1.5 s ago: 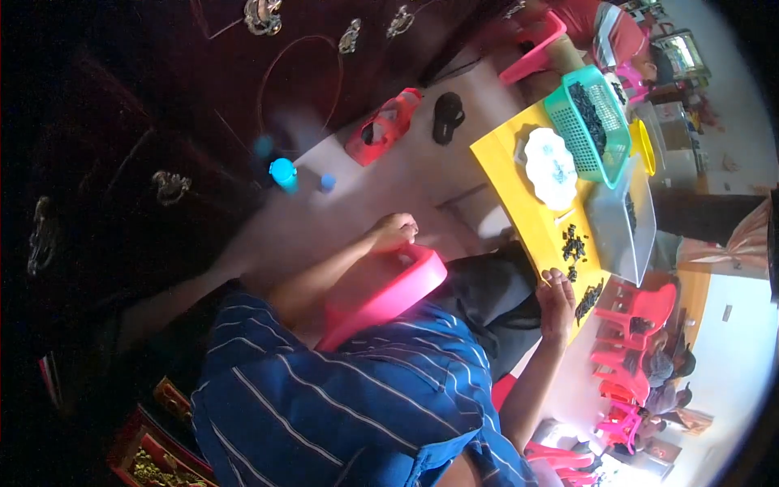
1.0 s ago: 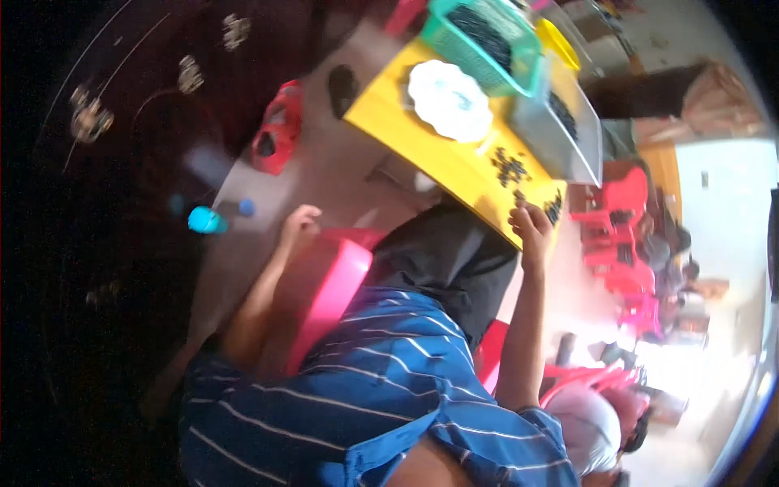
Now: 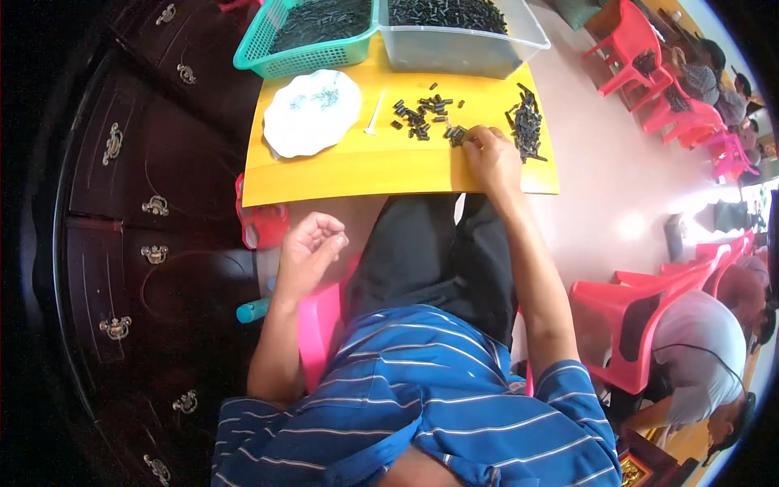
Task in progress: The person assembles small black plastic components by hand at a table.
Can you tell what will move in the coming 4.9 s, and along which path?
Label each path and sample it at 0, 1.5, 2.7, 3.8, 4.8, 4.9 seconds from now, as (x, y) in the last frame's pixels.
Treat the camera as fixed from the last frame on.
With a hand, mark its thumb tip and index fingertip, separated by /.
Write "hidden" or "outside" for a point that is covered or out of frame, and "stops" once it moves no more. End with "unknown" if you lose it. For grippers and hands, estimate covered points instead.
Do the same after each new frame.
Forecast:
small black plastic component: hidden (497, 172) (513, 167) (511, 166) (502, 167) (502, 168)
left hand: (342, 238)/(340, 229) (455, 126)/(450, 124) (511, 158)/(509, 158) (504, 160)/(506, 150) (496, 162)/(499, 155) (495, 162)/(499, 156)
right hand: (468, 141)/(472, 138) (499, 178)/(499, 171) (525, 168)/(515, 163) (521, 170)/(516, 166) (511, 169)/(505, 167) (510, 169)/(504, 167)

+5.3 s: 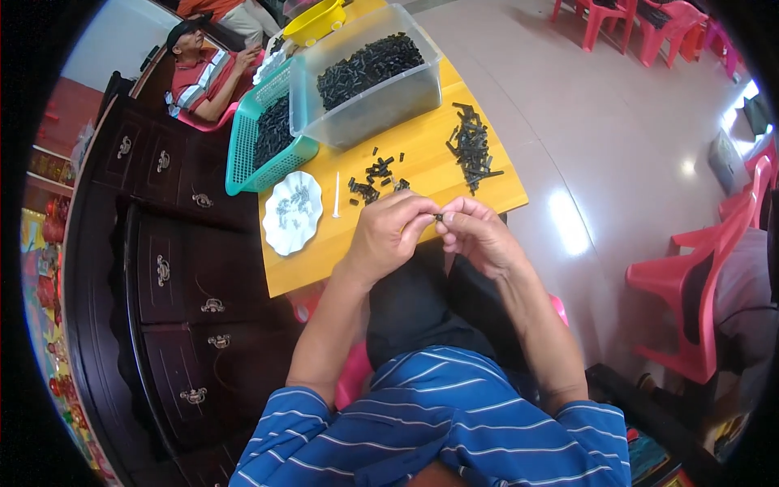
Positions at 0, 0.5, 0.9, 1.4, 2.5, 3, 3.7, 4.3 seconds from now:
left hand: (428, 213)/(430, 208) (434, 226)/(431, 183) (440, 223)/(440, 199) (439, 224)/(435, 206) (299, 171)/(295, 156) (401, 197)/(396, 191) (425, 227)/(423, 221) (386, 183)/(389, 175)
right hand: (447, 213)/(445, 214) (445, 214)/(435, 212) (451, 208)/(439, 211) (450, 210)/(435, 212) (431, 240)/(427, 245) (432, 240)/(428, 245) (435, 225)/(430, 229) (443, 217)/(436, 225)

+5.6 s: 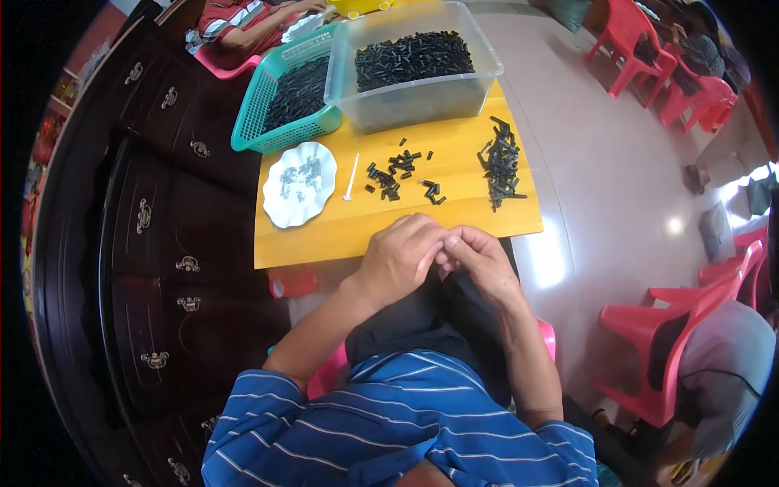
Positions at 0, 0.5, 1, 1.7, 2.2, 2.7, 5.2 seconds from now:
small black plastic component: (443, 243) (442, 242) (435, 250) (421, 234) (424, 236) (411, 223) (369, 235)
left hand: (439, 243)/(441, 236) (433, 244)/(433, 239) (429, 250)/(425, 251) (412, 232)/(410, 234) (415, 239)/(413, 241) (402, 225)/(403, 241) (388, 224)/(388, 219)
right hand: (450, 237)/(440, 248) (447, 245)/(443, 250) (442, 255)/(442, 259) (428, 236)/(428, 242) (431, 237)/(432, 243) (414, 229)/(418, 233) (398, 220)/(396, 228)

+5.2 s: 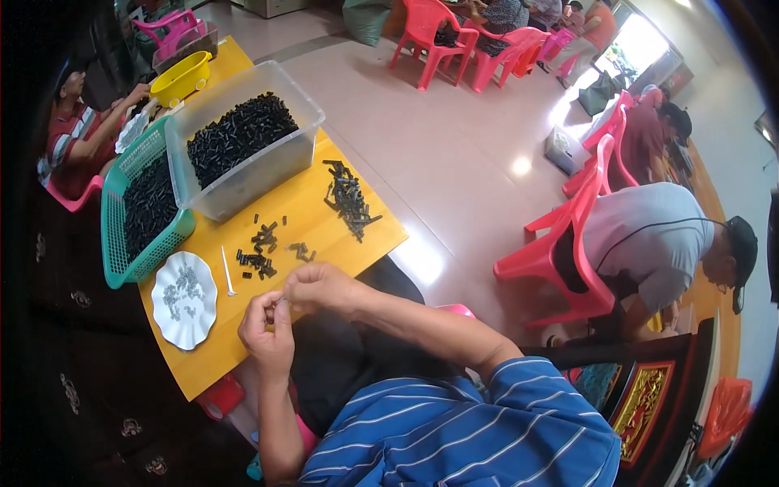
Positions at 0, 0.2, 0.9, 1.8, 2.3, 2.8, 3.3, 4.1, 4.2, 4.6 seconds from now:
small black plastic component: hidden hidden hidden hidden hidden hidden (333, 266) (326, 281) (329, 278) (331, 272)
left hand: (280, 299)/(278, 294) (280, 301)/(279, 296) (277, 300)/(275, 301) (302, 297)/(300, 299) (291, 297)/(287, 299) (287, 295)/(286, 290) (310, 292)/(305, 279) (312, 284)/(309, 267) (296, 270)/(292, 256) (285, 220)/(284, 206)
right hand: (286, 292)/(288, 299) (288, 293)/(290, 301) (286, 296)/(285, 299) (283, 241)/(281, 237) (271, 243)/(275, 238) (321, 261)/(316, 259) (339, 253)/(330, 262) (332, 269)/(329, 277) (333, 267)/(331, 275) (335, 262)/(333, 269)

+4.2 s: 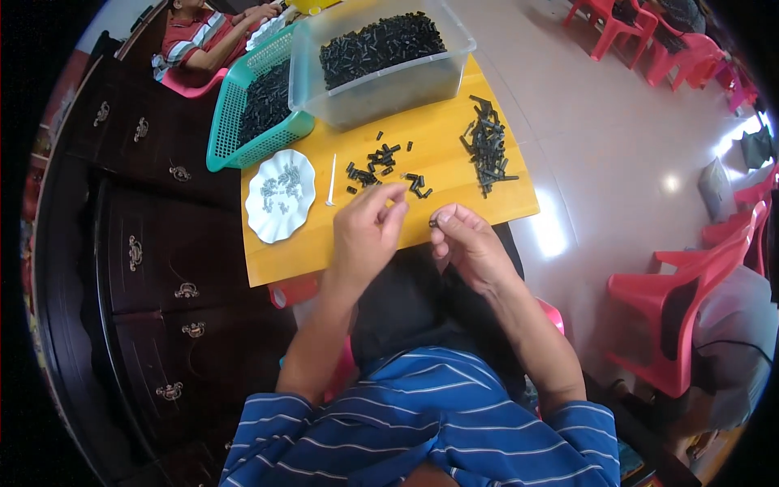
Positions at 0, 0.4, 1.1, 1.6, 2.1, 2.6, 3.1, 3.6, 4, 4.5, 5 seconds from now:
small black plastic component: (433, 223) (438, 217) (432, 210) (422, 226) (426, 230) (428, 228) (427, 233) (423, 232) (420, 232) (436, 212) (484, 183)
short black plastic sleeve: hidden hidden hidden (417, 227) (422, 232) (422, 229) (421, 235) (417, 233) (414, 232) (435, 207) (435, 207)
left hand: (401, 203)/(401, 186) (411, 145)/(414, 130) (418, 195)/(418, 191) (406, 228)/(405, 221) (414, 231)/(415, 227) (416, 232)/(416, 224) (415, 233)/(415, 226) (411, 233)/(409, 227) (409, 236)/(409, 225) (414, 225)/(413, 207) (420, 218)/(422, 201)
right hand: (442, 214)/(437, 221) (447, 209)/(442, 215) (443, 203)/(434, 209) (433, 215)/(427, 224) (434, 221)/(431, 229) (435, 219)/(432, 225) (438, 222)/(432, 231) (434, 221)/(429, 228) (430, 224)/(419, 232) (448, 205)/(434, 210) (495, 180)/(483, 180)

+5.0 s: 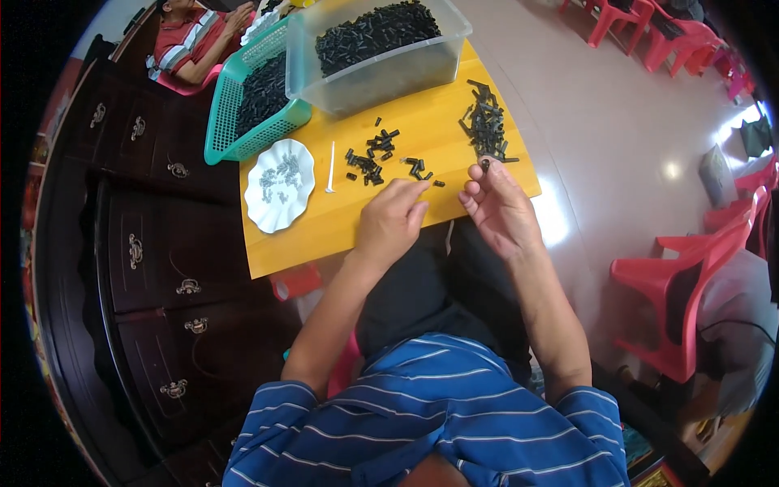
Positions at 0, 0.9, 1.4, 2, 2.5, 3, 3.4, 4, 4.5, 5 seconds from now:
small black plastic component: (484, 166) (446, 191) (442, 199) (436, 202) (431, 201) (429, 202) (429, 209) (431, 212) (432, 214) (426, 224)
left hand: (421, 202)/(423, 186) (431, 197)/(432, 189) (432, 204)/(431, 199) (427, 209)/(430, 198) (431, 212)/(432, 182) (435, 215)/(432, 191) (434, 218)/(431, 196) (434, 217)/(436, 198) (430, 222)/(433, 201) (437, 233)/(434, 208)
right hand: (496, 163)/(483, 163) (459, 183)/(446, 184) (450, 193)/(441, 196) (438, 207)/(431, 206) (444, 195)/(427, 199) (446, 198)/(427, 200) (445, 201)/(424, 207) (441, 204)/(426, 209) (441, 206)/(425, 212) (435, 211)/(425, 219)

